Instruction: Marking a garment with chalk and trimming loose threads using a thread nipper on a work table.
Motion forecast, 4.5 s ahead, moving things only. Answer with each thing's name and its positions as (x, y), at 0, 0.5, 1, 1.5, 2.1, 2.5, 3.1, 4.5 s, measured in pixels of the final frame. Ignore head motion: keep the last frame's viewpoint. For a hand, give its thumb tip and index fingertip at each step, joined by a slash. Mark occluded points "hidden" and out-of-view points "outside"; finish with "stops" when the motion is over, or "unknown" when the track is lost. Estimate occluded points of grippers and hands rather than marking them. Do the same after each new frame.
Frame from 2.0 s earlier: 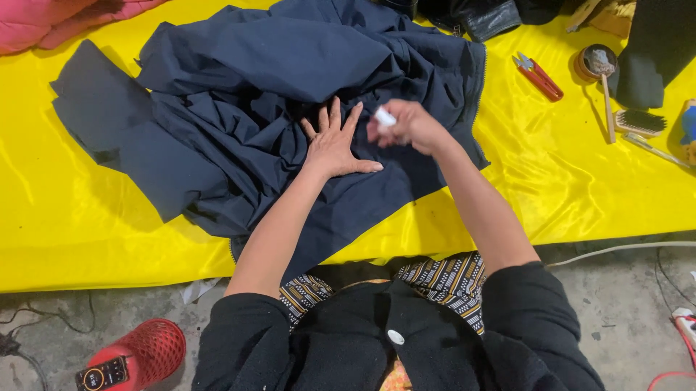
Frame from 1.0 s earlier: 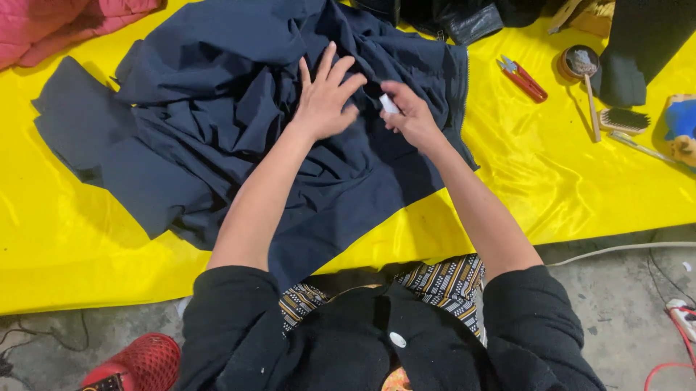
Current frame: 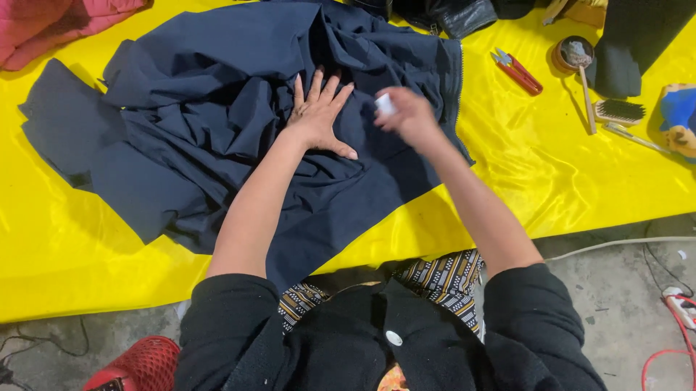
small spray bottle with white top: (386, 108) (549, 100) (577, 105) stops
red thread nipper: (519, 72) (519, 72) (509, 69) (419, 133) (408, 144) (388, 118) (376, 153) (379, 127)
left hand: (354, 158)/(351, 85) (355, 160)/(351, 86) (356, 159)/(351, 84) (366, 140)/(340, 117) (358, 127)/(352, 136) (348, 130)/(344, 143) (351, 128)/(348, 146) (347, 131)/(341, 141)
right hand: (381, 115)/(375, 97) (539, 103)/(548, 88) (499, 62)/(506, 56) (411, 113)/(412, 102) (404, 115)/(392, 118) (372, 98)/(365, 98) (367, 163)/(370, 138) (354, 144)/(364, 125)

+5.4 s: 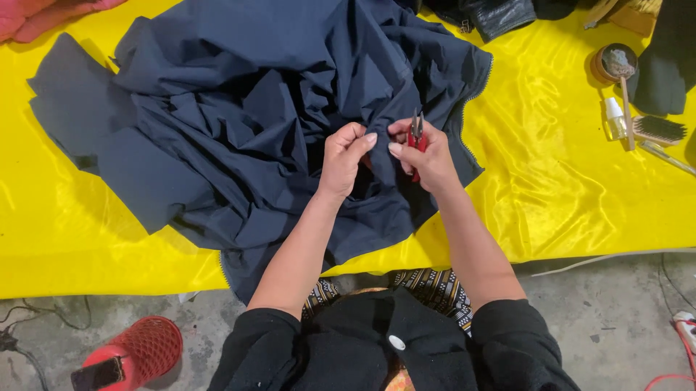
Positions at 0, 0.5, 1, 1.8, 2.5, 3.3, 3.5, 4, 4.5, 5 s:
red thread nipper: (416, 143) (398, 154) (410, 153) (419, 137) (413, 144) (399, 157) (401, 158) (424, 141) (423, 135) (421, 132)
left hand: (376, 135)/(371, 146) (370, 133)/(365, 143) (370, 134)/(366, 143) (387, 147)/(377, 152) (367, 131)/(373, 144) (367, 127)/(373, 143) (367, 128)/(371, 150) (363, 134)/(368, 154) (375, 136)/(375, 159) (372, 127)/(385, 136)
right hand: (390, 147)/(393, 129) (380, 164)/(381, 136) (394, 155)/(392, 135) (394, 139)/(401, 126) (386, 148)/(393, 132) (381, 164)/(380, 140) (385, 157)/(381, 140) (401, 131)/(404, 136) (403, 126)/(415, 110) (392, 134)/(406, 118)

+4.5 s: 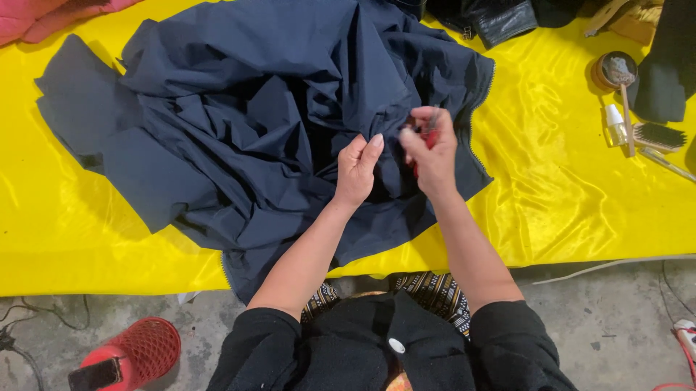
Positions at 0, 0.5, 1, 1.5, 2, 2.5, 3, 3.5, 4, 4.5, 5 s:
red thread nipper: (425, 139) (423, 136) (410, 157) (404, 156) (409, 151) (424, 138) (420, 142) (403, 152) (404, 152) (420, 133) (406, 148)
left hand: (377, 139)/(377, 162) (375, 131)/(387, 140) (368, 135)/(377, 152) (368, 131)/(376, 156) (370, 139)/(379, 158) (379, 127)/(383, 124) (367, 126)/(383, 129) (370, 135)/(380, 133) (371, 139)/(383, 140) (371, 137)/(384, 144) (379, 136)/(376, 160)
right hand: (405, 130)/(417, 115) (394, 138)/(408, 122) (386, 165)/(392, 137) (381, 164)/(383, 139) (377, 146)/(392, 140) (388, 135)/(401, 119) (395, 134)/(402, 116) (380, 156)/(383, 131) (383, 154)/(384, 134) (392, 128)/(398, 126) (382, 155)/(387, 126)

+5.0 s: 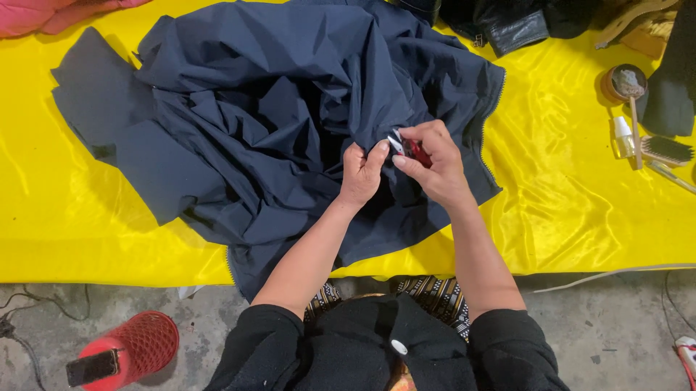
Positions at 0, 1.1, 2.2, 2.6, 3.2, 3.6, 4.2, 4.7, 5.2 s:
red thread nipper: (414, 151) (438, 131) (477, 106) (482, 135) (450, 171) (576, 116) (565, 130) stops
long thin wooden-handled brush: (634, 119) (634, 119) (634, 119) (634, 119) (634, 119) (634, 119) (644, 109) (637, 109) (660, 70)
left hand: (388, 139)/(384, 162) (386, 142)/(390, 155) (403, 138)/(353, 105) (388, 136)/(357, 119) (410, 190)/(396, 128) (414, 192)/(397, 127) (414, 189)/(398, 125) (414, 189)/(399, 125) (358, 154)/(348, 125)
right hand: (390, 157)/(397, 129) (412, 124)/(416, 116) (457, 96)/(458, 94) (468, 108)/(461, 107) (426, 153)/(418, 148) (549, 103)/(573, 95) (623, 90)/(635, 71) (624, 94)/(630, 84) (662, 42)/(664, 50)

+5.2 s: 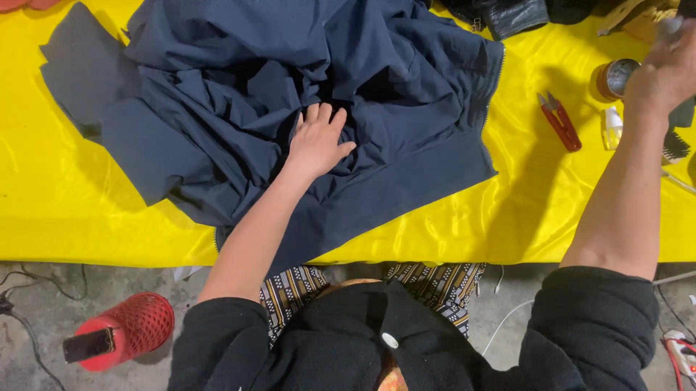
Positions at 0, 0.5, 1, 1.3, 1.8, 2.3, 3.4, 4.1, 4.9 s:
navy blue jacket: (281, 104) (284, 114) (280, 119) (278, 118) (275, 121) stops
long thin wooden-handled brush: (663, 60) (404, 207) (405, 216) (424, 198) (408, 184) (390, 188) (399, 250) (440, 203) (390, 172)
left hand: (353, 141)/(344, 111) (347, 139)/(347, 131) (332, 237)/(316, 172) (333, 240)/(315, 170) (338, 243)/(313, 188) (339, 247)/(312, 179) (337, 254)/(315, 177) (338, 254)/(314, 178) (331, 243)/(308, 166)
right hand: (671, 32)/(672, 39) (368, 192)/(355, 182) (381, 200)/(373, 187) (395, 173)/(392, 164) (388, 162)/(378, 146) (369, 167)/(359, 154) (373, 237)/(366, 225) (417, 175)/(414, 156) (371, 147)/(365, 132)

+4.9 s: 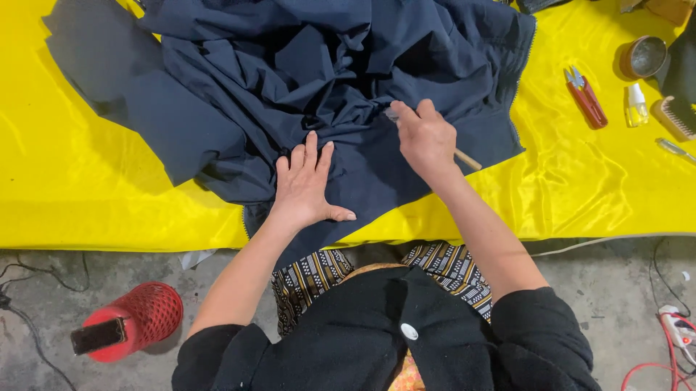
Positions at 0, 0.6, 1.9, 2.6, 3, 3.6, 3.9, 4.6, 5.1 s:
long thin wooden-handled brush: (433, 140) (415, 165) (424, 100) (430, 139) (444, 147) (455, 118) (426, 132) (435, 187) (441, 187)
left hand: (354, 221)/(328, 143) (352, 206)/(336, 133) (357, 158)/(346, 91) (356, 157)/(347, 90) (357, 156)/(346, 90) (359, 153)/(347, 90) (349, 132)/(347, 90) stops
right hand: (394, 122)/(388, 106) (377, 155)/(368, 146) (390, 82)/(384, 69) (390, 133)/(378, 125) (405, 142)/(395, 132) (407, 110)/(398, 98) (385, 126)/(374, 117) (398, 181)/(389, 170) (407, 180)/(398, 172)

